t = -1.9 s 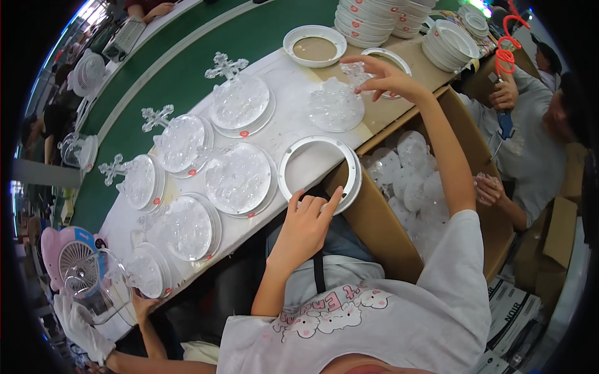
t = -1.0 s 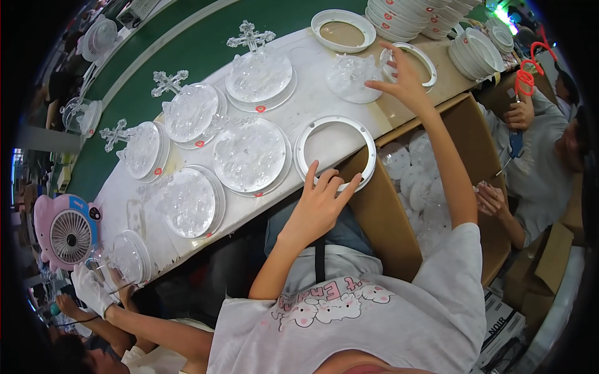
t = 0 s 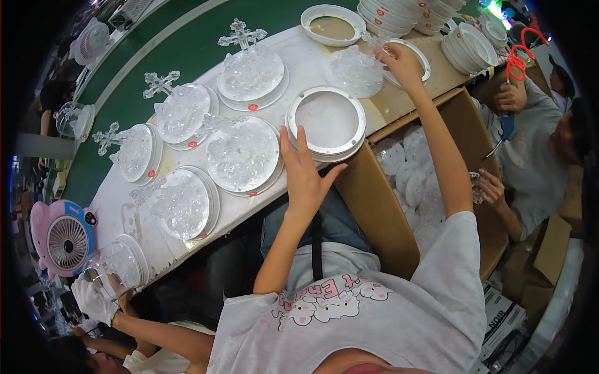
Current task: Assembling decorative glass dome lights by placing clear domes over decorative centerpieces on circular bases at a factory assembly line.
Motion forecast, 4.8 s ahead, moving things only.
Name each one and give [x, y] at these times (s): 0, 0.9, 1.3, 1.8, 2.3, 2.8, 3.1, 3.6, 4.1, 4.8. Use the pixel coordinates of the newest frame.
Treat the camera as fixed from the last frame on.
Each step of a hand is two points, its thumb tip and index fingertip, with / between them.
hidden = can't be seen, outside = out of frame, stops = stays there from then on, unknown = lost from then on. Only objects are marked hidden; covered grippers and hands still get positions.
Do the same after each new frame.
clear cross centerpiece: [357, 68] [331, 105] [329, 105] [330, 105] [329, 107] [329, 107] [330, 107] [329, 108] [334, 103] [331, 109]
left hand: [341, 164]/[304, 127] [342, 154]/[292, 124] unknown
right hand: [375, 51]/[378, 51] [348, 77]/[347, 70] [346, 77]/[345, 68] [348, 80]/[351, 70] [347, 84]/[352, 78] [346, 86]/[351, 78] [346, 87]/[350, 77] [364, 97]/[361, 81] [341, 117]/[364, 90] [350, 114]/[360, 89]

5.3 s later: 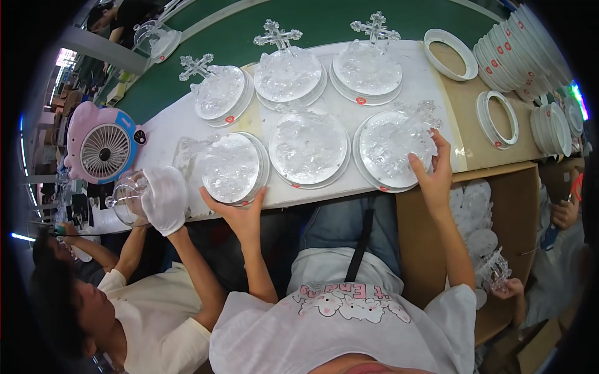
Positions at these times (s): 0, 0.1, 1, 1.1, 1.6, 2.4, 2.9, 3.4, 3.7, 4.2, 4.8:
white ring base: [392, 152] [386, 154] [369, 152] stops
clear cross centerpiece: [398, 143] [392, 145] [370, 144] stops
white ring base: [497, 120] [497, 120] [497, 120] [497, 120] [469, 134] [446, 138] stops
white ring base: [450, 55] [450, 55] [450, 55] [450, 55] [450, 55] [452, 56] [487, 107] [486, 115] stops
clear cross centerpiece: [494, 269] [494, 269] [494, 269] [494, 269] [494, 269] [494, 269] [494, 269] [494, 269] [494, 269] [487, 114] [483, 152]
cross centerpiece on white base: [232, 168] [226, 169] [213, 168] stops
left hand: [264, 188]/[201, 188] [260, 186]/[199, 189] [235, 189]/[196, 198] [251, 202]/[213, 204] [366, 235]/[351, 212] [367, 241]/[364, 217] unknown
right hand: [411, 157]/[430, 133] [406, 159]/[424, 135] [389, 166]/[409, 126] [426, 154]/[444, 119] [437, 141]/[446, 126] [446, 74]/[446, 69] [495, 130]/[489, 124] [516, 166]/[519, 164] [509, 145]/[518, 138] [484, 114]/[501, 119] [504, 144]/[504, 133]

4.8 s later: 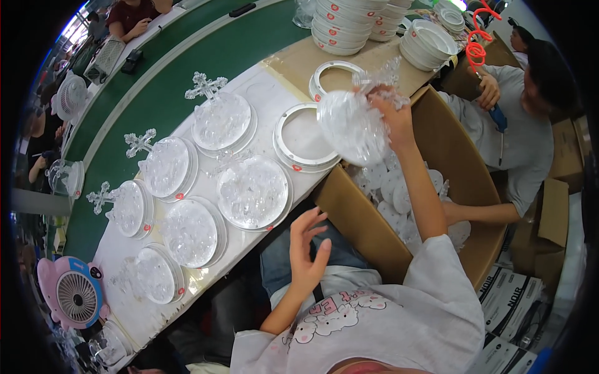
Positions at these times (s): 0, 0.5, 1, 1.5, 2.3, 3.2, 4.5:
clear cross centerpiece: [358, 120] [325, 116] [316, 124] [308, 126] [307, 127] [311, 125] [315, 125]
left hand: [326, 240]/[313, 211] [334, 192]/[320, 164] [340, 187]/[333, 160] [331, 188]/[314, 162] [329, 188]/[316, 163] [328, 187]/[315, 161] [337, 202]/[324, 174]
right hand: [374, 97]/[370, 87] [342, 92]/[338, 84] [337, 103]/[338, 97] [327, 107]/[332, 103] [322, 110]/[327, 103] [320, 115]/[327, 108] [342, 144]/[350, 116]

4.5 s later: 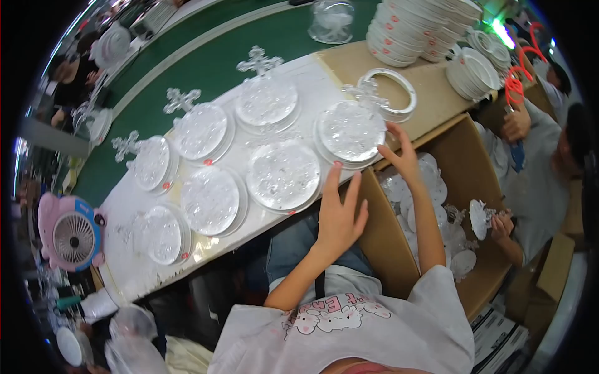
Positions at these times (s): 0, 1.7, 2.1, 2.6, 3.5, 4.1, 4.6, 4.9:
white ring base: [350, 137] [350, 137] [350, 137] [346, 135] [324, 73] stops
white ring base: [387, 94] [387, 94] [387, 94] [387, 94] [391, 82] [352, 132] stops
clear cross centerpiece: [354, 123] [354, 123] [354, 123] [350, 124] [325, 60] stops
cross centerpiece on white base: [212, 199] [212, 199] [205, 203] [197, 206] stops
left hand: [360, 203]/[354, 173] [213, 238]/[157, 256] [233, 220]/[171, 224] [223, 223]/[173, 233] [221, 223]/[175, 230] [216, 232]/[176, 240] [368, 187]/[365, 156] [355, 182]/[358, 157]
right hand: [374, 149]/[387, 125] [343, 203]/[345, 173] [313, 216]/[318, 165] [354, 166]/[386, 128] [382, 98]/[391, 82] [340, 159]/[334, 135] [369, 160]/[367, 140] [369, 164]/[368, 147]

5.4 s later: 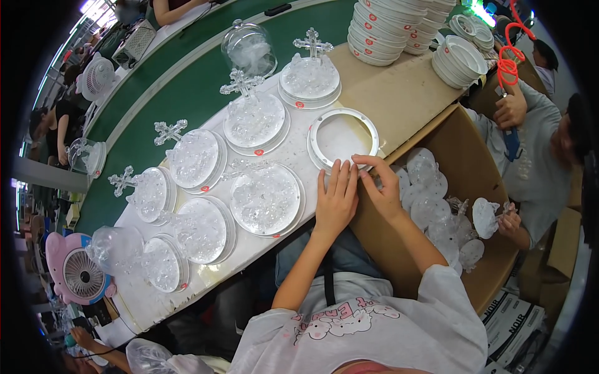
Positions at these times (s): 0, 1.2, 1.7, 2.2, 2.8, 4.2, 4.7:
clear cross centerpiece: [488, 217] [488, 217] [488, 217] [488, 217] [488, 217] [386, 101] [370, 110]
left hand: [353, 190]/[354, 165] [352, 191]/[353, 167] [352, 191]/[353, 167] [352, 191]/[352, 166] [352, 192]/[352, 166] [349, 186]/[353, 165] [358, 180]/[337, 168]
right hand: [366, 172]/[359, 159] [363, 172]/[357, 161] [362, 173]/[356, 162] [362, 173]/[355, 163] [362, 172]/[355, 162] [411, 99]/[414, 86] [394, 103]/[395, 83]

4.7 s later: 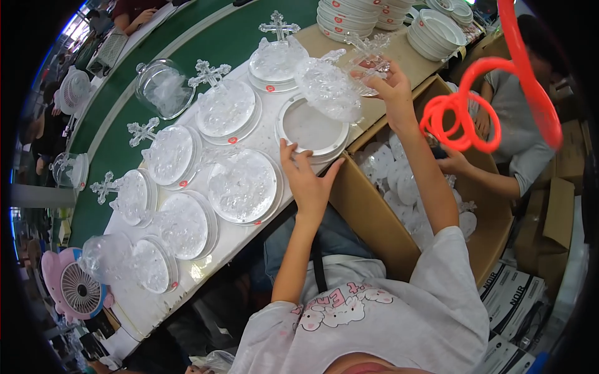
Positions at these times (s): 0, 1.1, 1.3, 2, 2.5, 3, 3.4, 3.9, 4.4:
white ring base: [313, 127] [305, 119] [299, 121] [309, 119] [305, 121] [301, 125] [307, 122] [310, 120] hidden
clear cross centerpiece: [336, 82] [333, 82] [323, 78] [329, 79] [318, 91] [320, 88] [318, 97] [314, 106] [311, 107]
left hand: [337, 159]/[314, 148] [322, 152]/[321, 134] [328, 141]/[327, 127] [325, 148]/[321, 134] [330, 144]/[272, 128] [327, 144]/[271, 130] [324, 144]/[272, 127] [325, 145]/[273, 124] unknown
right hand: [367, 76]/[366, 57] [348, 75]/[338, 71] [344, 80]/[333, 77] [356, 74]/[345, 62] [340, 74]/[333, 56] [330, 86]/[322, 62] [336, 78]/[330, 60] [317, 85]/[309, 68] [314, 85]/[308, 68]

